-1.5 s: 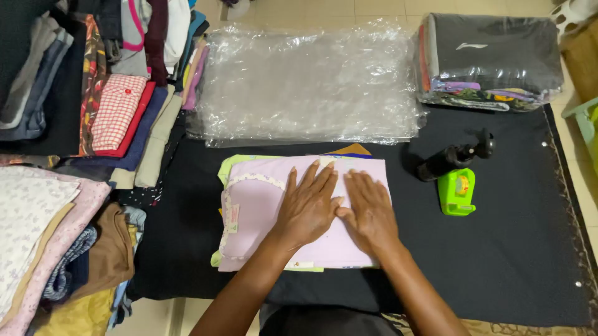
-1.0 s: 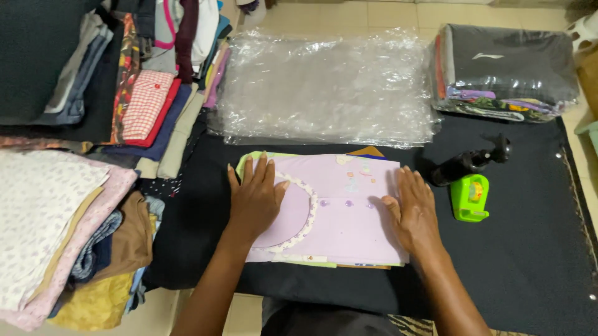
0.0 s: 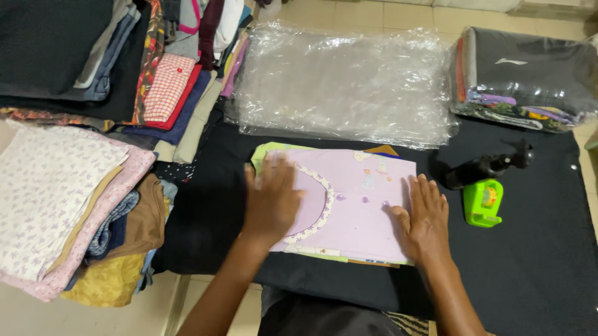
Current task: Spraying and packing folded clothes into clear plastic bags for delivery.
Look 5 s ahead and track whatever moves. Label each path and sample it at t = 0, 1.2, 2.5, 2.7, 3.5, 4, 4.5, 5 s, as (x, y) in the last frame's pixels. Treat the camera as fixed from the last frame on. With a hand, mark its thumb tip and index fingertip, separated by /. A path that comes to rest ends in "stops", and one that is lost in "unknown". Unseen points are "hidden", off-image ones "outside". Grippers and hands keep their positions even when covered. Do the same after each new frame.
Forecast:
white floral folded garment: (54, 193) (54, 193) (96, 157) (100, 156) (48, 165) (41, 166) outside (9, 140)
left hand: (303, 194)/(291, 164) (66, 174)/(43, 155) (14, 170)/(14, 173) (19, 171)/(14, 172) outside outside outside outside
right hand: (393, 206)/(416, 178) (292, 161)/(293, 147) (109, 223)/(77, 196) (106, 224)/(77, 197) (83, 244)/(69, 198) (59, 254)/(63, 205) (52, 206)/(49, 194) (133, 153)/(122, 142)

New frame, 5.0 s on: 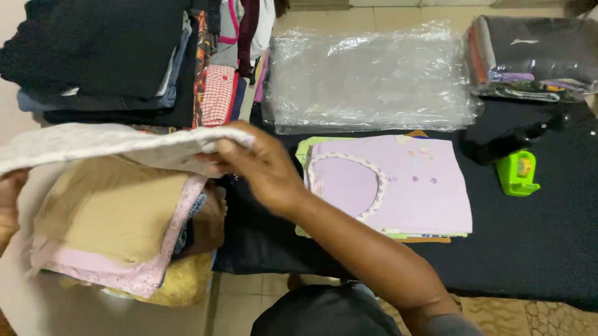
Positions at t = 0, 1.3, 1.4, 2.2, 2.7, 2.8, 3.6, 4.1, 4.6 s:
white floral folded garment: (117, 143) (397, 179) (396, 178) (403, 185) stops
black spray bottle: (516, 142) (516, 142) (516, 142) (516, 142) (516, 142) (516, 142) (516, 142) (503, 135) (455, 169)
left hand: (40, 158)/(43, 121) (357, 183)/(345, 156) (359, 178)/(349, 148) (406, 166)/(386, 139) (408, 165)/(379, 143) (408, 163)/(379, 142) (389, 199)/(357, 170) (392, 176)/(361, 157) (392, 174)/(357, 156)
right hand: (225, 144)/(209, 138) (453, 186)/(449, 168) (446, 185)/(443, 164) (423, 171)/(414, 142) (421, 161)/(423, 138) (431, 155)/(430, 137) (479, 180)/(504, 155) (516, 121)/(524, 107) (430, 145)/(414, 146)

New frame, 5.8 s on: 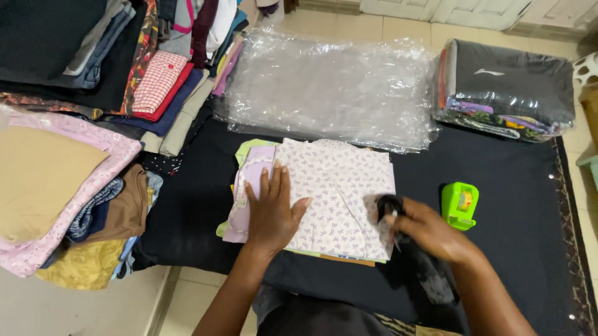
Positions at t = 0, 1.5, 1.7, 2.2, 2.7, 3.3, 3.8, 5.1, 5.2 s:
black spray bottle: (418, 255) (353, 237) (353, 225) (389, 233) (406, 275) (413, 278) (449, 201) (453, 184) (453, 184)
left hand: (308, 199)/(283, 169) (261, 240)/(256, 241) (261, 239)/(256, 238) (323, 181)/(319, 154) (369, 171)/(370, 154) (386, 165)/(385, 161) (388, 162)/(380, 160) (333, 201)/(316, 168) (323, 201)/(305, 167)
right hand: (386, 220)/(375, 212) (320, 195)/(313, 182) (321, 183)/(315, 184) (358, 192)/(350, 196) (379, 246)/(361, 225) (392, 254)/(376, 232) (454, 193)/(470, 167) (335, 203)/(348, 171) (346, 197)/(360, 169)

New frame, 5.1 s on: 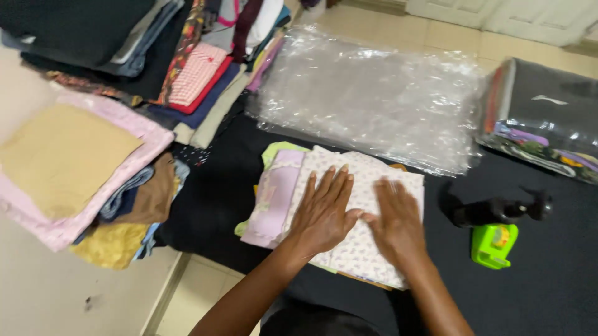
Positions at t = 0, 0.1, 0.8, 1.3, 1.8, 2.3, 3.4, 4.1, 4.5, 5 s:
beige folded garment: (65, 157) (65, 157) (65, 157) (65, 157) (85, 142) (67, 138) (45, 121) (161, 160) (296, 209) (363, 218)
left hand: (361, 213)/(347, 176) (351, 212)/(336, 174) (327, 219)/(318, 174) (219, 198)/(206, 156) (85, 194)/(90, 178) (73, 187)/(80, 177) (93, 134)/(106, 126) (198, 158)/(225, 150) (231, 184)/(263, 173) (299, 199)/(314, 176)
right hand: (362, 214)/(379, 183) (374, 209)/(392, 182) (386, 199)/(393, 186) (411, 143)/(418, 134) (171, 161)/(172, 143) (112, 179)/(85, 149) (65, 123)/(41, 111) (219, 179)/(199, 159) (352, 226)/(352, 202) (419, 229)/(419, 206)

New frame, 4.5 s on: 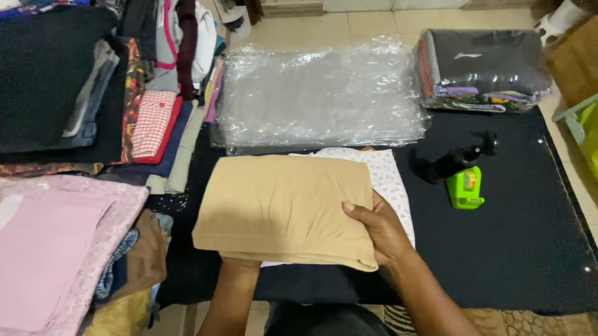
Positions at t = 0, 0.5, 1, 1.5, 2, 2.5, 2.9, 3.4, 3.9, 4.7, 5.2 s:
beige folded garment: (288, 210) (347, 197) (341, 200) stops
black spray bottle: (458, 160) (458, 160) (458, 160) (458, 160) (458, 160) (458, 160) (458, 160) (456, 158) (454, 156) (393, 204) (349, 242)
left hand: (216, 210)/(244, 189) (287, 200)/(292, 175) (291, 233)/(269, 183) (343, 194)/(332, 168) (347, 196)/(334, 168) (367, 199)/(349, 168) (367, 199)/(349, 168) (365, 198)/(341, 162) (318, 186)/(295, 160) (275, 174)/(266, 168) (275, 173)/(267, 171)
right hand: (344, 206)/(336, 185) (399, 189)/(393, 170) (405, 218)/(400, 185) (355, 204)/(357, 167) (376, 192)/(395, 162) (389, 192)/(381, 190) (391, 195)/(384, 189) unknown

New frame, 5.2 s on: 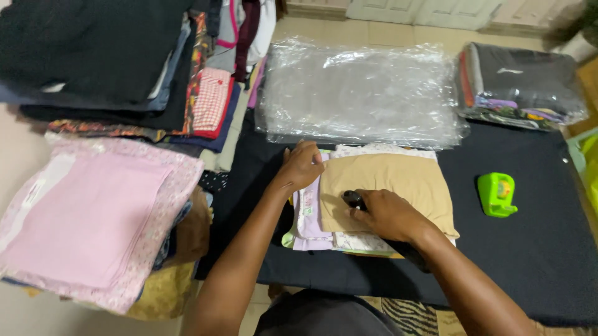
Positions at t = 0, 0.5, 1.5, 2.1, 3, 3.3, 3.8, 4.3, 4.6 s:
black spray bottle: (392, 238) (461, 279) (465, 218) (411, 195) (466, 278) (444, 283) (464, 282) (506, 274) (526, 227)
left hand: (322, 165)/(315, 162) (370, 179)/(374, 163) (419, 231)/(418, 203) (409, 242)/(423, 223) (350, 245)/(360, 223) (344, 239)/(358, 222) (352, 240)/(360, 221) (465, 228)/(463, 191) (471, 233)/(460, 190)
right hand: (352, 212)/(357, 200) (423, 235)/(429, 241) (432, 188)/(433, 190) (365, 185)/(363, 173) (434, 249)/(432, 242) (414, 264)/(411, 248) (434, 261)/(432, 252) (479, 248)/(475, 247) (507, 213)/(507, 200)

